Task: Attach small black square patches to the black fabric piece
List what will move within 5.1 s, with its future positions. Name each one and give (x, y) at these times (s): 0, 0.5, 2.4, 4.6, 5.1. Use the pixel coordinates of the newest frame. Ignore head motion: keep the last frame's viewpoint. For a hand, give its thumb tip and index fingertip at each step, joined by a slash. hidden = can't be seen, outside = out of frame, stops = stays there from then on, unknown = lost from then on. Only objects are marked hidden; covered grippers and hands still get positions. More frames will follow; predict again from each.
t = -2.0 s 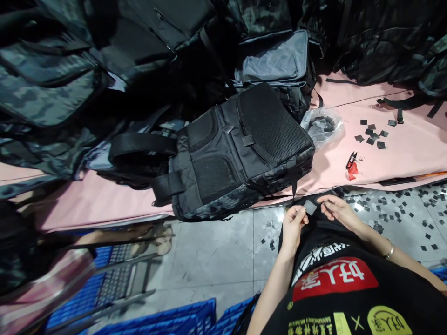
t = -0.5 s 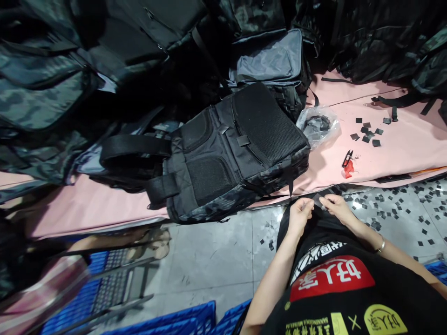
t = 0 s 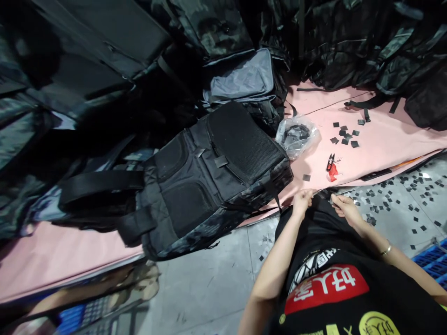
small black square patches: (333, 199) (315, 208) hidden (324, 213) (323, 215)
right hand: (331, 196)/(336, 206) (314, 203)/(321, 210) (340, 183)/(340, 187) (317, 216)/(319, 215) (320, 218)/(317, 215)

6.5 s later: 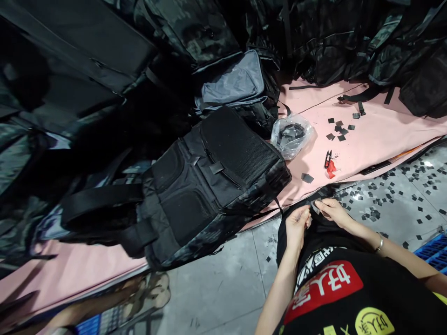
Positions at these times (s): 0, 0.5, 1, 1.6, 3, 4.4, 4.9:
small black square patches: (316, 206) (316, 199) (312, 189) (307, 178) stops
small black square patch: hidden hidden hidden hidden hidden (339, 137) (342, 152)
left hand: (310, 211)/(311, 210) (307, 214)/(307, 218) (301, 221)/(299, 220) (316, 209)/(315, 212) unknown
right hand: (317, 203)/(325, 213) (317, 194)/(325, 207) unknown

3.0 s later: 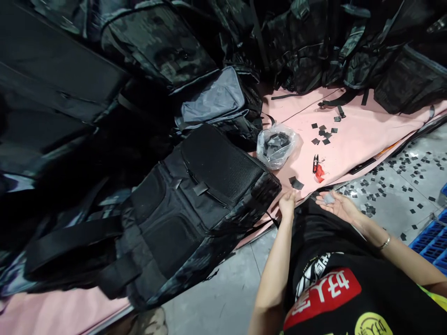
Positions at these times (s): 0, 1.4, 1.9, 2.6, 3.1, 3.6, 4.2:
small black square patch: hidden (324, 140) (327, 155) (334, 183) (312, 211) (304, 217) (301, 220)
right hand: (331, 190)/(323, 194) (314, 151)/(311, 146) unknown

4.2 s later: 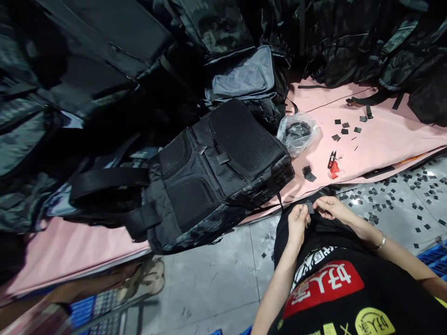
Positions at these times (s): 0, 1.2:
small black square patch: (312, 208) (317, 173)
right hand: (317, 202)/(316, 209) (313, 170)/(313, 167)

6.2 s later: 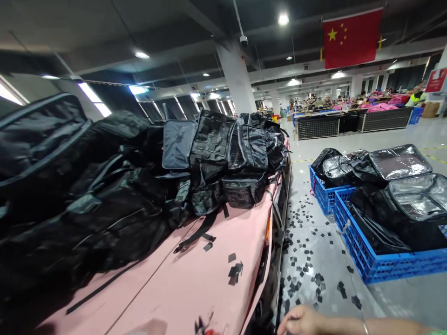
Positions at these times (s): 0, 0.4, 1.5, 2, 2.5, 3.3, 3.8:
small stack of black patches: hidden (313, 315) outside outside outside outside outside
right hand: outside (306, 318)/(306, 322) outside outside outside outside outside

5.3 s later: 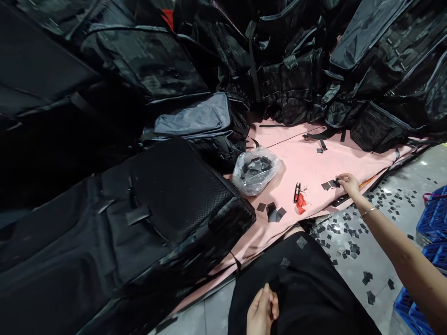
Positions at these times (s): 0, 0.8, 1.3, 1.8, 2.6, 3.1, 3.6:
small bunch of black patches: (330, 184) (330, 184) (330, 184) (329, 185) (307, 256) (324, 253) (306, 229)
small black square patch: hidden hidden hidden hidden hidden (293, 260) (271, 229)
left hand: (269, 283)/(271, 302) (307, 258)/(305, 261) (277, 243)/(276, 244) (284, 269)/(285, 273) (298, 262)/(298, 262) (289, 264)/(291, 271) (269, 230)/(271, 239)

